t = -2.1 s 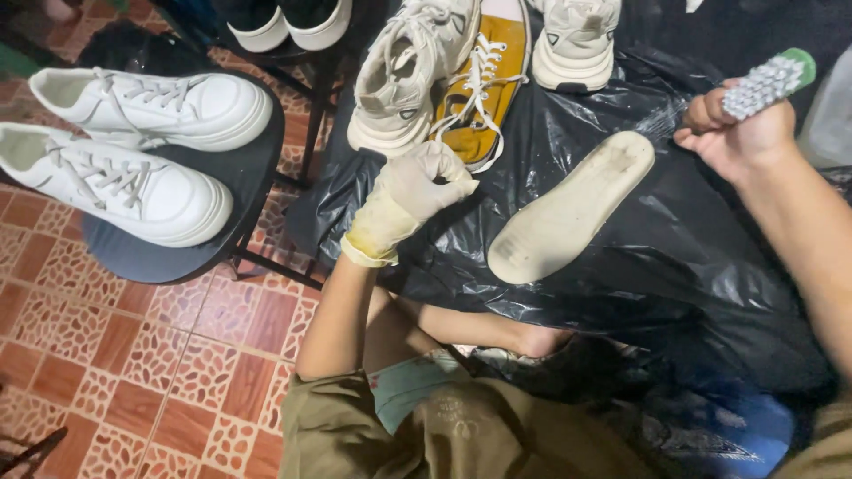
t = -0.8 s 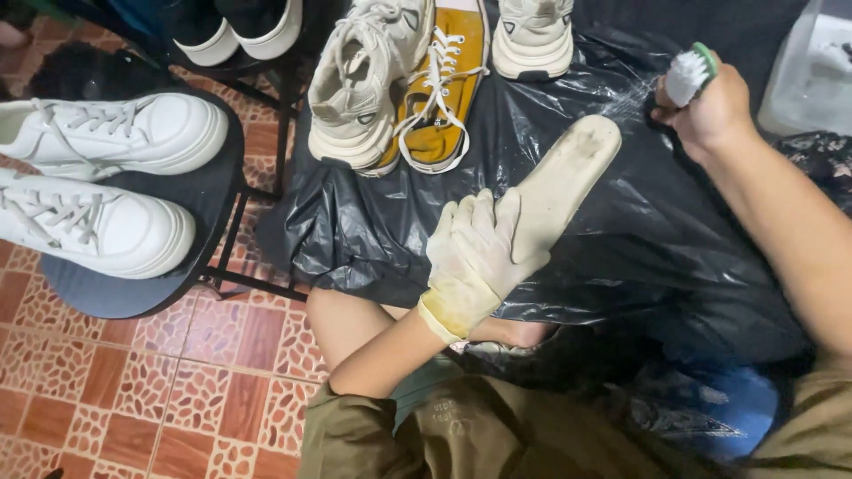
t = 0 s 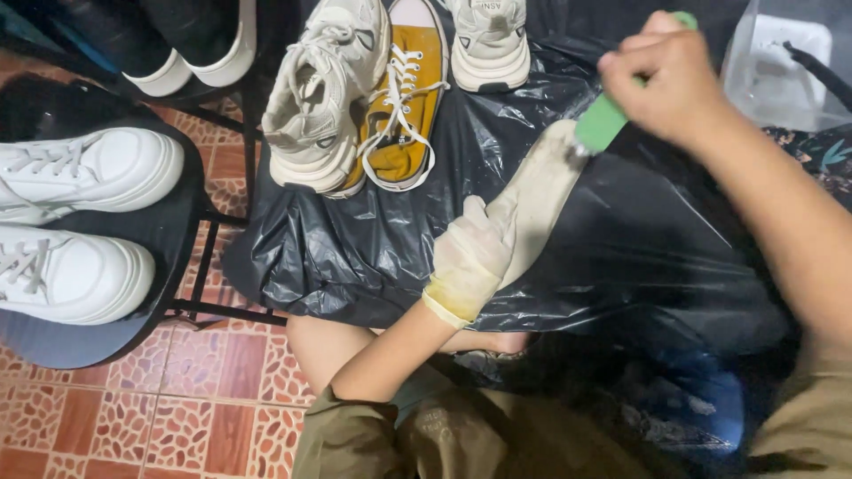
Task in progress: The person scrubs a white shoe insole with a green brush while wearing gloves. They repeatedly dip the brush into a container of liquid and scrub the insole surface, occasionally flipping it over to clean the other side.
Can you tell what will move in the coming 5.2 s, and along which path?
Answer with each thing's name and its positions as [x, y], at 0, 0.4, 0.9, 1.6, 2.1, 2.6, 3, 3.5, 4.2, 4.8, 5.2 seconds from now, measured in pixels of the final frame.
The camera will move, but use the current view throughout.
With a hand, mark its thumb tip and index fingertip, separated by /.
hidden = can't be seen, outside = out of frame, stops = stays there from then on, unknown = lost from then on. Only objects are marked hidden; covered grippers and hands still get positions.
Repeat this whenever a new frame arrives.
green scrub brush: [630, 88] [603, 95] [652, 74] [644, 72] [632, 81] [634, 83] [631, 82] [629, 85] [645, 80] stops
left hand: [509, 213]/[505, 190] [500, 213]/[496, 184] [528, 227]/[509, 183] [568, 147]/[564, 148] [408, 206]/[401, 210] [373, 236]/[367, 220] [354, 217]/[341, 201] [357, 194]/[332, 179] [589, 141]/[590, 145] [575, 141]/[581, 133] [592, 150]/[595, 151]
right hand: [605, 73]/[618, 94] [580, 87]/[593, 98] [645, 40]/[662, 85] [621, 62]/[631, 62] [615, 69]/[628, 66] [631, 67]/[636, 72] [628, 70]/[635, 72] [620, 74]/[635, 74] stops

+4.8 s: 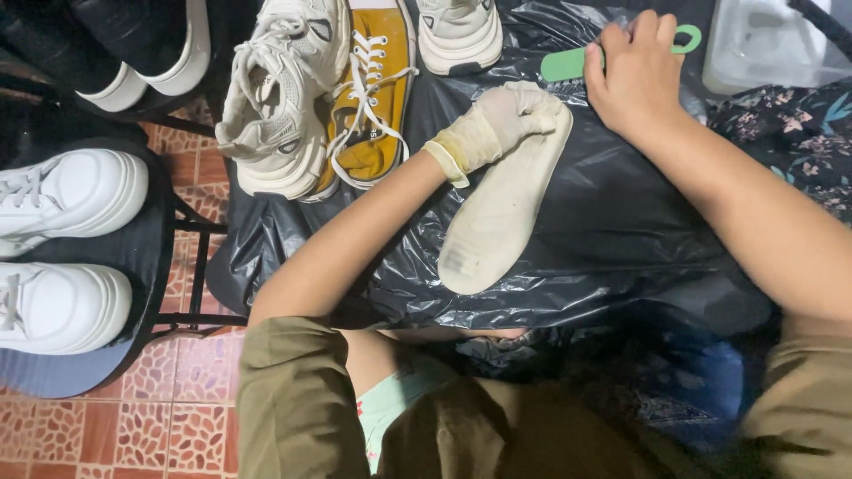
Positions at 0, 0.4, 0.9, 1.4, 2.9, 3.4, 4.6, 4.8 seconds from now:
green scrub brush: [616, 56] [619, 56] [617, 53] [616, 52] [553, 91] [575, 72] stops
left hand: [545, 127]/[552, 118] [563, 137]/[566, 138] [557, 128]/[557, 134] [557, 105]/[560, 108] [401, 299]/[374, 234] [406, 302]/[380, 245] [376, 290]/[327, 238] [343, 289]/[286, 246]
right hand: [592, 46]/[608, 41] [592, 47]/[608, 40] [590, 44]/[606, 38] [590, 43]/[606, 37] [557, 92]/[522, 59] [394, 242]/[384, 232] [416, 265]/[415, 264] [408, 268]/[410, 265]

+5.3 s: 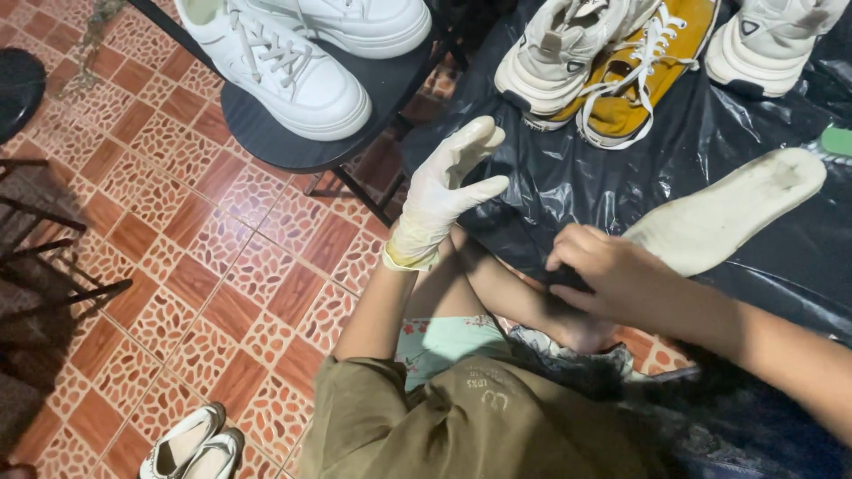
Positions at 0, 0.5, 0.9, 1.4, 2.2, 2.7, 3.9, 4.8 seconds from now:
left hand: [509, 190]/[484, 123] [571, 230]/[566, 151] [565, 219]/[533, 136] [542, 166]/[513, 103] [614, 143]/[621, 75] [688, 173]/[721, 98] [801, 70]/outside [752, 322]/[781, 335]
right hand: [556, 286]/[554, 265] [573, 235]/[564, 222] [589, 241]/[578, 233] [572, 281]/[537, 253] [555, 320]/[561, 312] [611, 320]/[571, 295] [791, 431]/[650, 313] outside

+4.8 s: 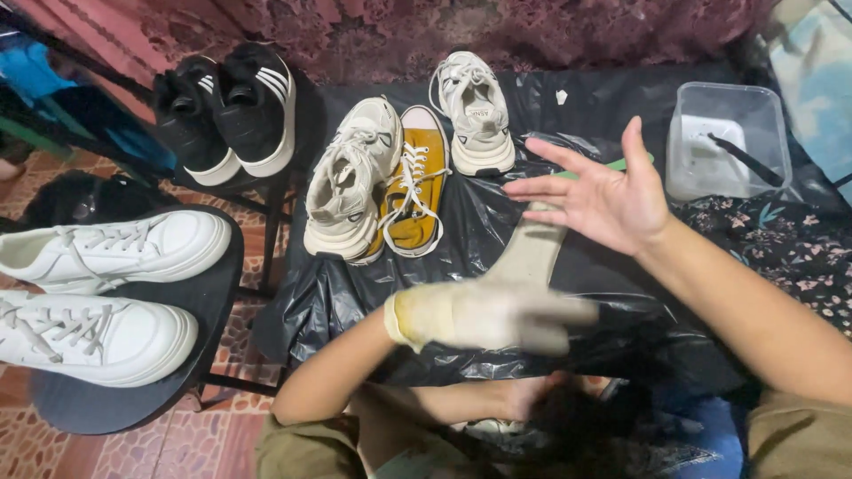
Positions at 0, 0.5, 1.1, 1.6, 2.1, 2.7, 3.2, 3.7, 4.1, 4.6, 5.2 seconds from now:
white shoe insole: [527, 261] [527, 261] [512, 277] [519, 242] [511, 251] [507, 261] [509, 263] [502, 258] [508, 264] [511, 252] [509, 250]
green scrub brush: [612, 166] [612, 166] [612, 166] [587, 175] [584, 172] [556, 211] [557, 203] [555, 217] [563, 212] [548, 226] [552, 212]
left hand: [533, 341]/[567, 334] [446, 153]/[512, 157] [517, 225]/[512, 189] [501, 285]/[493, 221] [505, 290]/[499, 254] [505, 295]/[501, 271] [509, 295]/[506, 268] [512, 302]/[505, 271] [504, 299]/[495, 273] [507, 291]/[502, 260] [505, 288]/[492, 255]
right hand: [638, 117]/[527, 143] [574, 150]/[546, 153] [539, 228]/[540, 202] [579, 170]/[578, 147] [588, 192]/[587, 159] [545, 234]/[546, 230] [557, 208]/[548, 196] [555, 231]/[542, 204] [563, 220]/[552, 195] [561, 227]/[540, 207] [562, 221]/[542, 211]

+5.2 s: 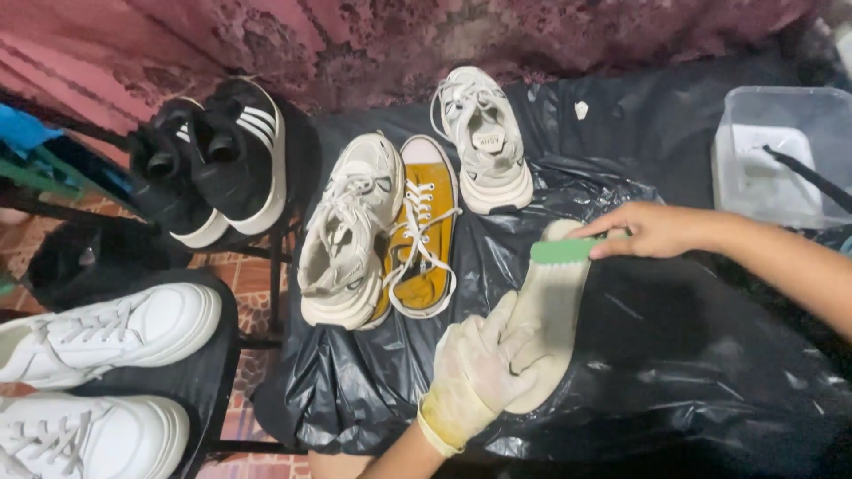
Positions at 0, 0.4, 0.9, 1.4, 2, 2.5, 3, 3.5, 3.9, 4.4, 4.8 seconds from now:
green scrub brush: [588, 247] [599, 213] [615, 258] [598, 255] [633, 205] [625, 219] [570, 295] [603, 293] [613, 260] [579, 336] [559, 349]
left hand: [542, 362]/[523, 318] [540, 360]/[532, 326] [543, 380]/[530, 316] [541, 387]/[516, 299] [544, 414]/[529, 320] [541, 408]/[527, 327] [536, 409]/[520, 314] [543, 393]/[513, 315] [544, 394]/[493, 314] [542, 404]/[503, 303] [540, 404]/[503, 303]
right hand: [600, 257]/[574, 242] [604, 233]/[591, 209] [621, 266]/[598, 239] [605, 265]/[589, 237] [622, 225]/[617, 196] [612, 239]/[601, 210] [581, 303]/[560, 272] [615, 303]/[585, 274] [617, 287]/[601, 254] [598, 335]/[575, 300] [573, 348]/[565, 338]

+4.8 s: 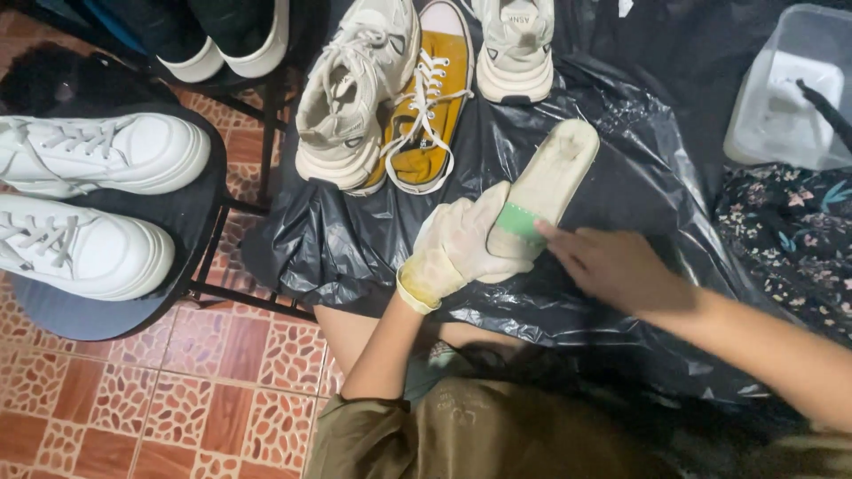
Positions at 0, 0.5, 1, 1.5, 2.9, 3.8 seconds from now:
white shoe insole: [538, 194] [545, 201] [550, 198] [547, 205] [557, 149] [627, 140]
green scrub brush: [549, 236] [598, 163] [564, 226] [608, 163] [635, 104] [828, 78]
left hand: [522, 274]/[508, 177] [537, 279]/[516, 177] [533, 274]/[508, 183] [530, 269]/[511, 184] [537, 189]/[522, 168] [568, 184]/[584, 162]
right hand: [563, 235]/[557, 227] [581, 187]/[599, 182] [589, 219]/[570, 204] [603, 175]/[604, 166] [626, 124]/[629, 124] [823, 90]/[844, 90]

